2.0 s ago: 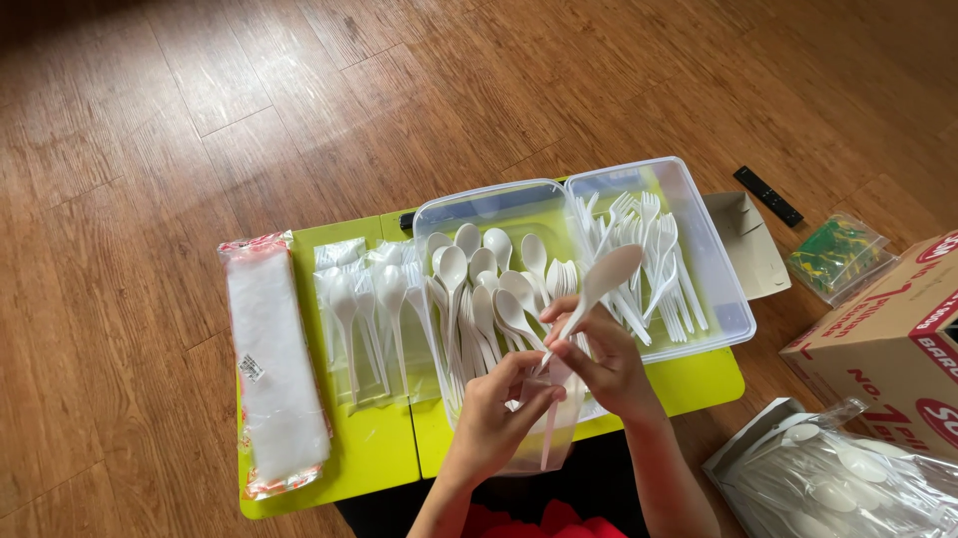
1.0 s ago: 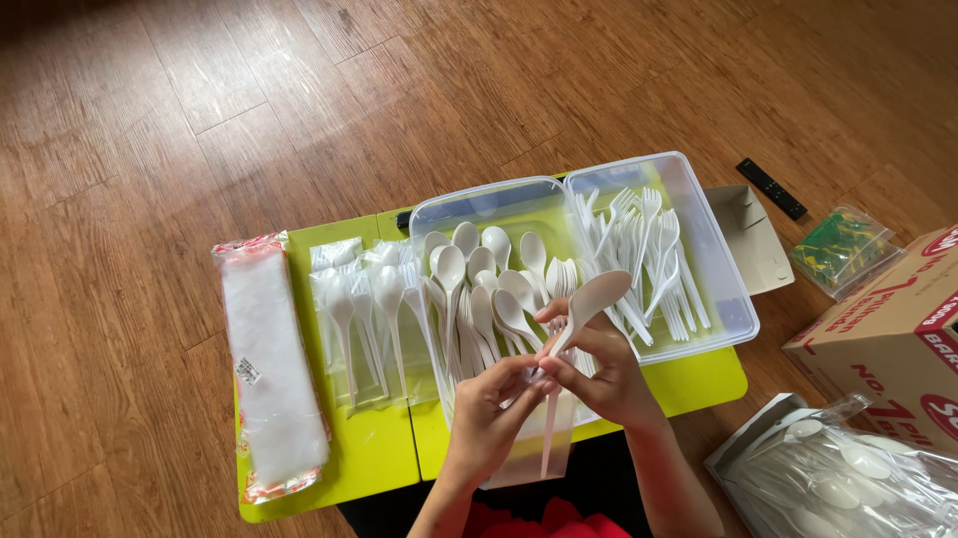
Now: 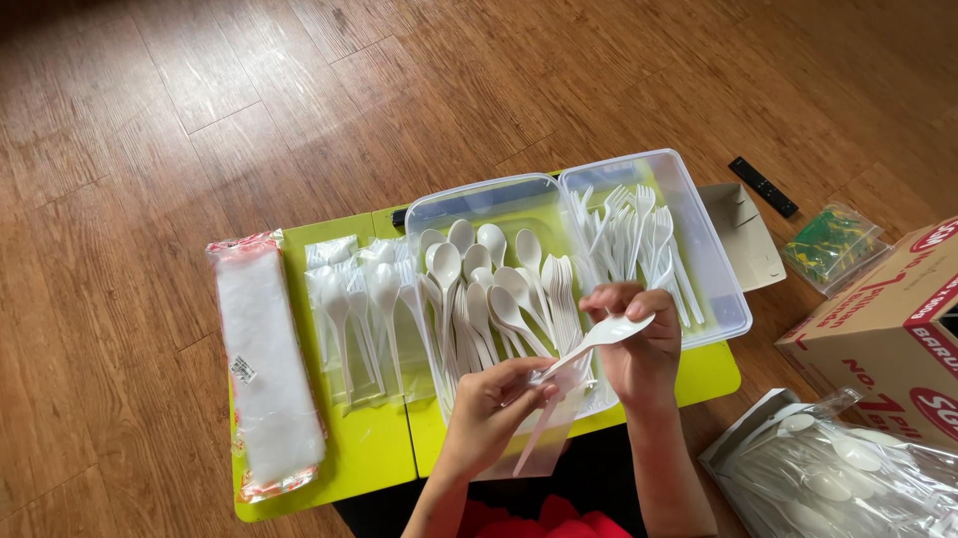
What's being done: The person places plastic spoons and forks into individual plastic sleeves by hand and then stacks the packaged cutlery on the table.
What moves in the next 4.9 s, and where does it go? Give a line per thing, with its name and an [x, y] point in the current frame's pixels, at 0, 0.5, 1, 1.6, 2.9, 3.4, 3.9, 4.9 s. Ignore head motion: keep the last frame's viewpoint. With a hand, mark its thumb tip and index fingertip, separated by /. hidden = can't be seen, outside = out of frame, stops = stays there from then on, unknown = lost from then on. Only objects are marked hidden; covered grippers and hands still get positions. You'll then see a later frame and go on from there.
white plastic spoon: [581, 350] [586, 359] [549, 357] [530, 381] hidden hidden [475, 403] [508, 410]
clear plastic sleeve with fork: [539, 423] [536, 435] [534, 424] [526, 432] [523, 456] [529, 453] [475, 386] [521, 381]
left hand: [553, 389]/[558, 366] [554, 399]/[561, 378] [550, 388]/[549, 359] [547, 383]/[533, 353] [535, 461]/[539, 434] [540, 472]/[533, 435] [503, 436]/[486, 418] [529, 446]/[501, 441]
right hand: [609, 325]/[635, 322] [663, 345]/[625, 316] [561, 341]/[565, 304] [544, 372]/[542, 322] [540, 481]/[542, 437] [571, 463]/[585, 443] [520, 475]/[501, 360] [532, 450]/[529, 392]

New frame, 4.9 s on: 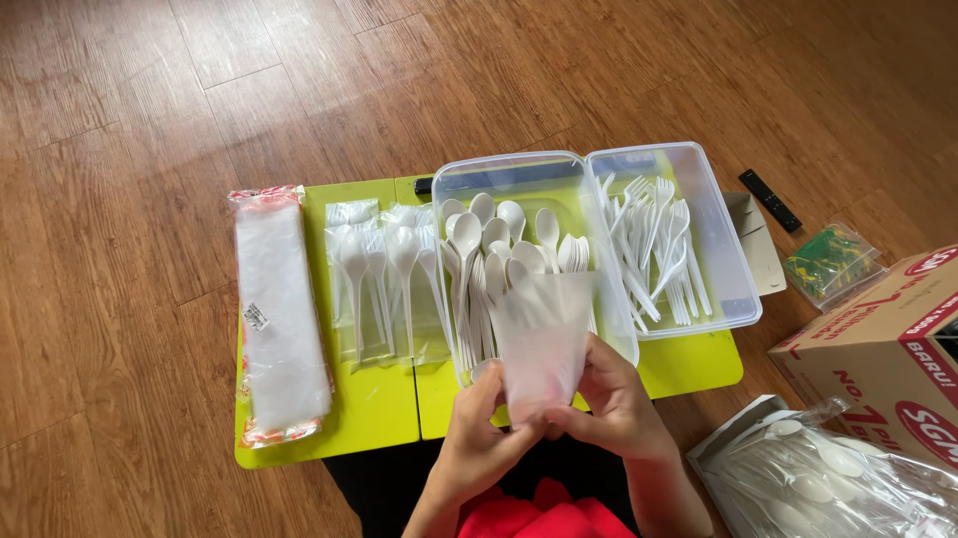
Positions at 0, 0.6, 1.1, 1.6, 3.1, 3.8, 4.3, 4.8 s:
white plastic spoon: [527, 374] [519, 367] [521, 370] [536, 370] [560, 366] [546, 383] [546, 393] [558, 390]
clear plastic sleeve with fork: [542, 347] [531, 353] [542, 355] [552, 351] [572, 352] [561, 379] [561, 391] [566, 402]
left hand: [544, 411]/[517, 404] [549, 420]/[541, 414] [524, 405]/[516, 403] [522, 404]/[514, 415] [560, 425]/[553, 363] [547, 411]/[536, 396] [549, 408]/[541, 392] [559, 424]/[546, 388]
right hand: [551, 411]/[550, 357] [557, 417]/[568, 327] [550, 404]/[553, 398] [562, 397]/[580, 409] [583, 401]/[589, 364] [588, 407]/[589, 397] [596, 393]/[595, 391] [597, 370]/[604, 365]

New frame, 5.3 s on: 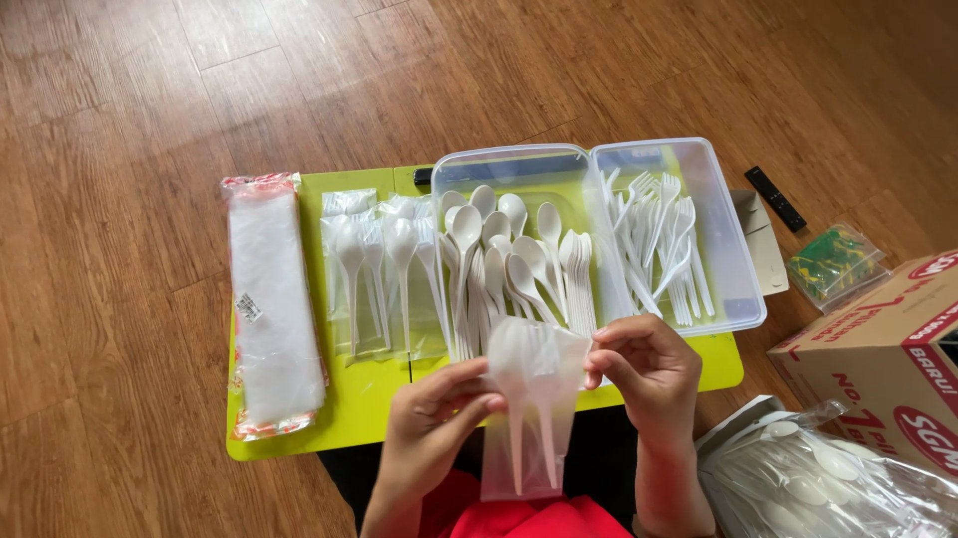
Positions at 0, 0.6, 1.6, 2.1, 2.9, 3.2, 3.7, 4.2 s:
white plastic spoon: [515, 396] [362, 275] [367, 266] [374, 275] stops
clear plastic sleeve with fork: [528, 403] [370, 285] [380, 282] [387, 287] stops
clear plastic sleeve: hidden hidden hidden hidden [273, 379] [271, 419] [342, 477] [538, 404]
left hand: [498, 406]/[489, 369] [350, 285]/[335, 253] [398, 295]/[375, 269] [296, 387]/[245, 367] [244, 402]/[217, 386] [241, 434]/[246, 414] outside/[361, 473] [514, 341]/[492, 351]
right hand: [590, 352]/[602, 344] [537, 329]/[539, 329] [534, 333]/[535, 329] [511, 388]/[512, 390] [337, 456]/[295, 424] [321, 474]/[302, 416] [385, 488]/[373, 465] [593, 396]/[572, 383]

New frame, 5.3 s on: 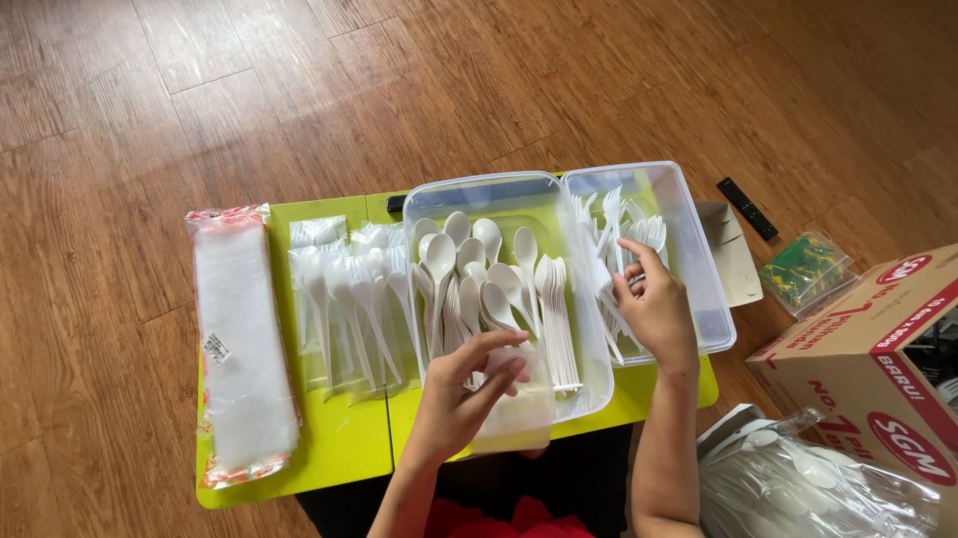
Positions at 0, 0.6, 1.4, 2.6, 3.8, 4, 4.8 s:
white plastic fork: [635, 276] [696, 205] [661, 293] [633, 302] [640, 300] [626, 309] [564, 308]
left hand: [518, 367]/[525, 344] [521, 368]/[507, 363] [527, 370]/[513, 339] [536, 390]/[523, 351] [525, 374]/[522, 353] stops
right hand: [617, 279]/[620, 241] [702, 273]/[715, 240] [542, 349]/[536, 339] [531, 350]/[520, 343] [554, 374]/[544, 369] [544, 368]/[533, 366] [523, 380]/[522, 331]

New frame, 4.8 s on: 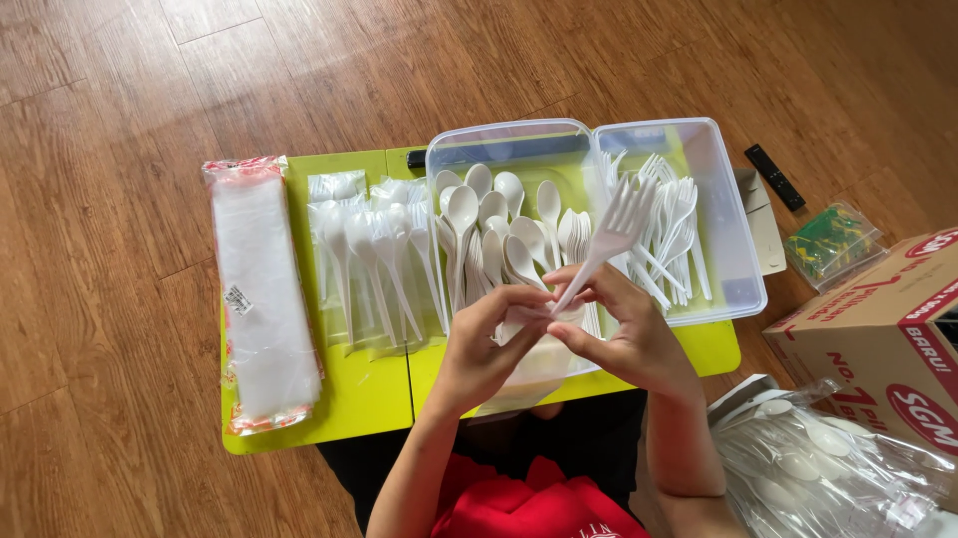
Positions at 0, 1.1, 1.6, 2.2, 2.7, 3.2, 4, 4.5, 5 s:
clear plastic sleeve: [536, 356] [575, 404] [569, 465] [558, 425] [557, 372] [543, 382] [526, 371] [532, 363] [530, 363]
white plastic fork: [596, 257] [642, 348] [703, 459] [680, 367] [594, 360] [568, 348] [543, 334] [546, 338] [549, 342]
left hand: [550, 324]/[549, 298] [572, 398]/[584, 387] [599, 444]/[581, 445] [567, 393]/[571, 383] [580, 384]/[572, 326] [563, 369]/[567, 342] [544, 341]/[539, 322] [546, 343]/[540, 325] [548, 349]/[544, 328]
right hand: [551, 329]/[551, 280] [742, 390]/[781, 267] [878, 378]/[825, 329] [754, 363]/[800, 309] [612, 361]/[641, 321] [583, 313]/[566, 286] [538, 320]/[528, 277] [521, 334]/[530, 331] [544, 294]/[540, 279]

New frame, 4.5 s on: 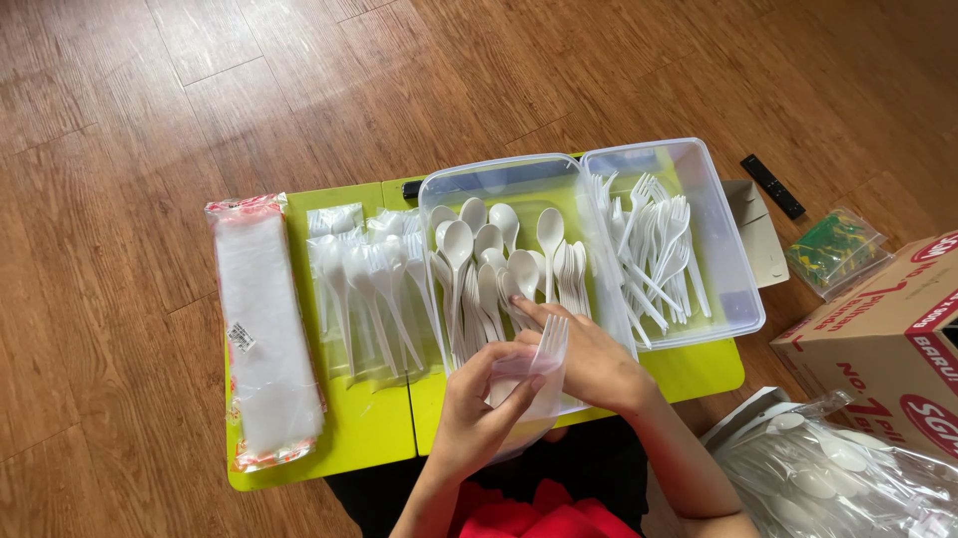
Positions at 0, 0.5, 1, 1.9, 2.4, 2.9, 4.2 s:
clear plastic sleeve: [527, 399] [525, 400] [527, 407] [535, 403] [538, 406] [544, 414] [544, 418]
white plastic fork: [540, 374] [543, 377] [544, 383] [544, 369] [553, 380] [550, 395] [548, 395]
white plastic spoon: [522, 306] [534, 309] [551, 317] [562, 325] [724, 300] [660, 296] [592, 308]
left hand: [540, 378]/[534, 360] [542, 385]/[538, 363] [544, 390]/[540, 367] [549, 374]/[545, 354] [557, 386]/[554, 349] [556, 385]/[552, 354] [562, 394]/[556, 344]
right hand: [519, 365]/[528, 361] [540, 326]/[534, 310] [544, 325]/[566, 281] [556, 328]/[547, 319] [780, 323]/[809, 290] [704, 301]/[712, 293] [628, 291]/[630, 278]

